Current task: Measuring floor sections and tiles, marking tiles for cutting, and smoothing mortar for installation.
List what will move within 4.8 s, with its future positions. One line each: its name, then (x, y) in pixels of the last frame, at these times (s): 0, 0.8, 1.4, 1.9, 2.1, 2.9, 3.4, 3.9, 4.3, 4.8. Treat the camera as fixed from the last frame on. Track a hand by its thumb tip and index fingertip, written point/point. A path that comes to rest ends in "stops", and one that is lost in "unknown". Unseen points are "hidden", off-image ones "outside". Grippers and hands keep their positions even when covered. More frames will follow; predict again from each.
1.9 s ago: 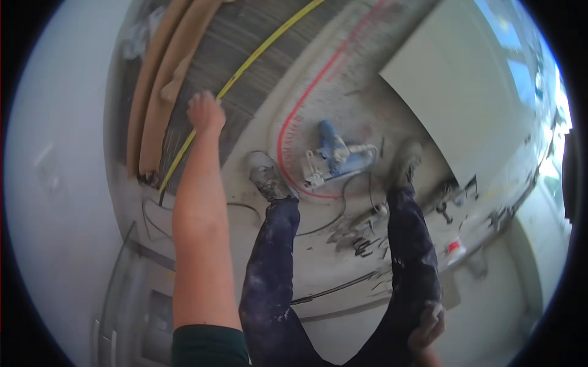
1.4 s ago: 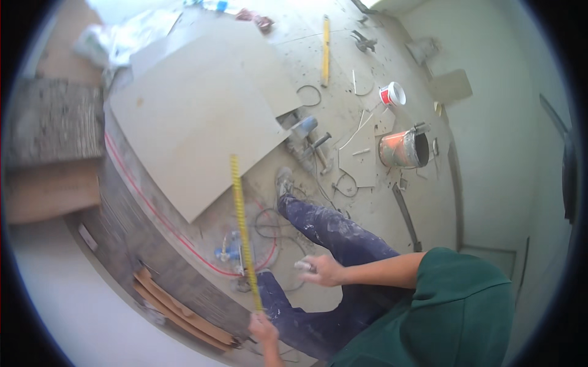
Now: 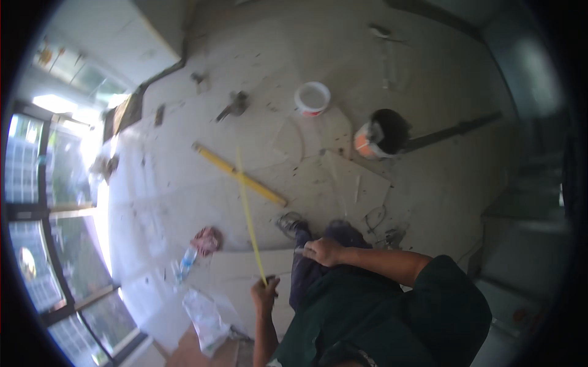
yellow measuring tape strip: (252, 229) (200, 162) (95, 215) (71, 164) (62, 157) (70, 135) (87, 133) (121, 153) (131, 138) (128, 136)
white marker pen: (302, 251) (209, 186) (129, 152) (79, 157) (72, 150) (72, 137) (94, 117) (118, 117) (120, 106) (118, 105)
left hand: (277, 278)/(275, 278) (200, 194)/(203, 194) (106, 233)/(113, 235) (78, 170)/(82, 171) (71, 163)/(74, 163) (68, 146)/(71, 148) (79, 145)/(83, 148) (117, 156)/(118, 159) (126, 144)/(128, 145) (125, 142)/(125, 142)
right hand: (303, 253)/(310, 252) (210, 185)/(216, 180) (129, 156)/(135, 152) (72, 156)/(74, 157) (66, 151)/(68, 151) (70, 140)/(70, 141) (92, 115)/(96, 116) (116, 118)/(119, 120) (116, 112)/(120, 108) (115, 109)/(120, 106)

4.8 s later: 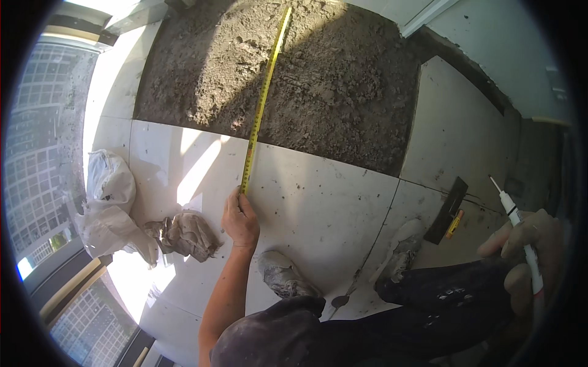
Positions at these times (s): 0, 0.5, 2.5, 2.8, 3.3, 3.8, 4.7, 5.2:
yellow measuring tape strip: (250, 156) (235, 144) (164, 129) (156, 136) (200, 147) (266, 164) (335, 160) (333, 166)
white marker pen: (526, 246) (519, 250) (492, 198) (474, 180) (480, 187) (504, 228) (536, 235) (537, 238)
left hand: (241, 194)/(238, 187) (228, 166)/(226, 159) (158, 148)/(157, 145) (156, 148)/(155, 146) unknown
right hand: (506, 284)/(512, 252) (495, 296)/(506, 255) (481, 214)/(476, 202) (476, 204)/(472, 190) (473, 207)/(469, 190) (482, 270)/(478, 222) (514, 313)/(517, 255) (516, 298)/(520, 271)

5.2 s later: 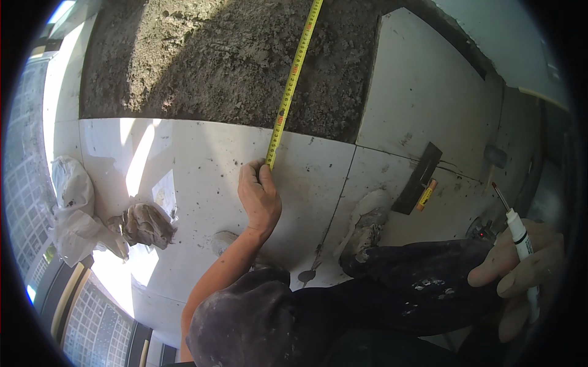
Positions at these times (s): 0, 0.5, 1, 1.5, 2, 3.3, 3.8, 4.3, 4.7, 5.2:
yellow measuring tape strip: (277, 135) (291, 132) (296, 135) (290, 126) (218, 134) (262, 168) (262, 171) (248, 171) (178, 172) (95, 161)
white marker pen: (526, 257) (533, 244) (536, 243) (540, 254) (535, 270) (513, 301) (513, 311) (517, 303) (519, 297) (521, 259)
left hand: (264, 167)/(264, 163) (279, 160)/(278, 157) (286, 159)/(284, 157) (275, 161)/(272, 161) (213, 209)/(215, 202) (239, 222)/(233, 212) (242, 221)/(236, 211) (227, 217)/(226, 209) (173, 211)/(174, 205) (94, 178)/(94, 174)
right hand: (485, 329)/(496, 296) (491, 332)/(502, 286) (519, 312)/(512, 271) (524, 275)/(507, 221) (519, 322)/(505, 240) (482, 341)/(467, 232) (472, 353)/(478, 246) (483, 341)/(484, 234) (488, 332)/(481, 225) (495, 280)/(484, 194)

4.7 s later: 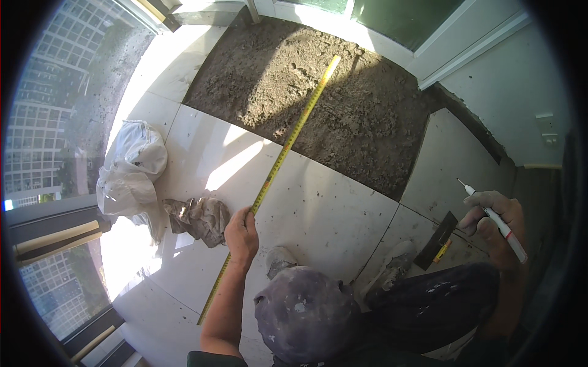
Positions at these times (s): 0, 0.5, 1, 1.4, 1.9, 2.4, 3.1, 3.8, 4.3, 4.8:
yellow measuring tape strip: (266, 185) (180, 145) (184, 129) (189, 121) (190, 121) (190, 127) (191, 127) (194, 121) (215, 120) (288, 165)
white marker pen: (496, 220) (492, 209) (484, 202) (478, 198) (479, 200) (479, 195) (478, 194) (474, 196) (479, 203) (484, 219)
left hand: (249, 214)/(249, 210) (173, 158)/(172, 155) (177, 141)/(177, 138) (181, 136)/(180, 134) (181, 137)/(180, 136) (183, 137)/(182, 135) (185, 136)/(184, 135) (186, 138)/(185, 136) (190, 155)/(189, 151) (255, 187)/(250, 179)
right hand: (484, 223)/(469, 201) (479, 211)/(471, 195) (474, 200)/(469, 193) (469, 201)/(466, 194) (471, 202)/(468, 196) (471, 196)/(466, 187) (469, 194)/(465, 186) (461, 194)/(459, 188) (465, 200)/(462, 190) (466, 214)/(460, 200)

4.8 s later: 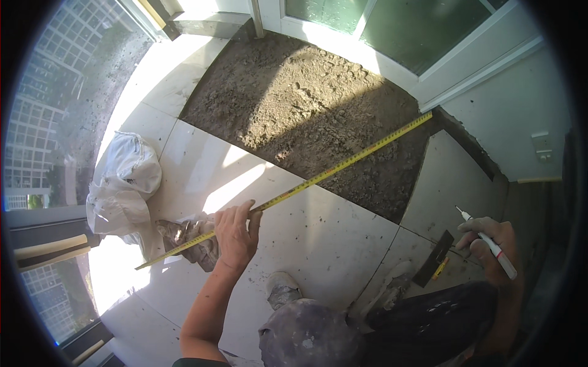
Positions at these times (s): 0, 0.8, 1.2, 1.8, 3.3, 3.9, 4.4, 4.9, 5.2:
yellow measuring tape strip: (292, 192) (327, 238) (343, 265) (370, 252) (332, 106) (349, 73) (353, 67) (345, 61) (350, 61)
white marker pen: (490, 243) (487, 260) (465, 270) (423, 273) (343, 100) (363, 68) (365, 62) (362, 62) (367, 62)
left hand: (258, 214)/(253, 206) (297, 267)/(290, 259) (300, 290)/(294, 283) (320, 288)/(317, 280) (228, 144)/(216, 138) (224, 137)/(205, 131) stops
right hand: (475, 241)/(467, 227) (465, 272)/(461, 245) (447, 283)/(448, 259) (419, 282)/(418, 260) (338, 108)/(338, 111) (360, 77)/(358, 79) (365, 70)/(362, 70) (358, 68)/(364, 65) (364, 67)/(369, 66)

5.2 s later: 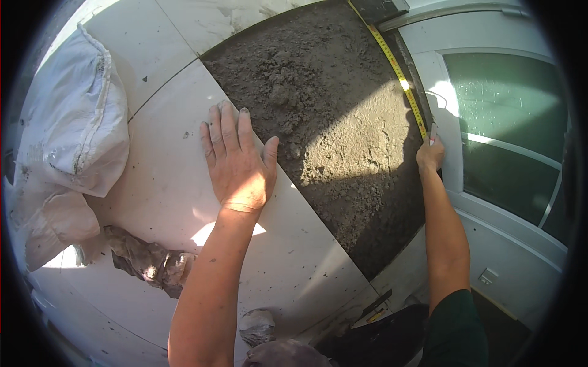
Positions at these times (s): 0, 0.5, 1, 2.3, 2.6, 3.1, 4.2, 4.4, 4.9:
yellow measuring tape strip: (418, 117) (422, 119) (422, 118) (402, 315) outside hidden outside outside outside
white marker pen: (433, 134) (435, 134) (436, 133) (429, 335) outside outside outside outside outside
left hand: (271, 140)/(243, 111) (275, 141)/(245, 112) (279, 144)/(248, 114) (353, 311)/(345, 282) unknown
right hand: (427, 136)/(429, 137) (429, 136)/(433, 137) (429, 137)/(434, 139) (427, 334)/(427, 333) outside outside outside outside outside

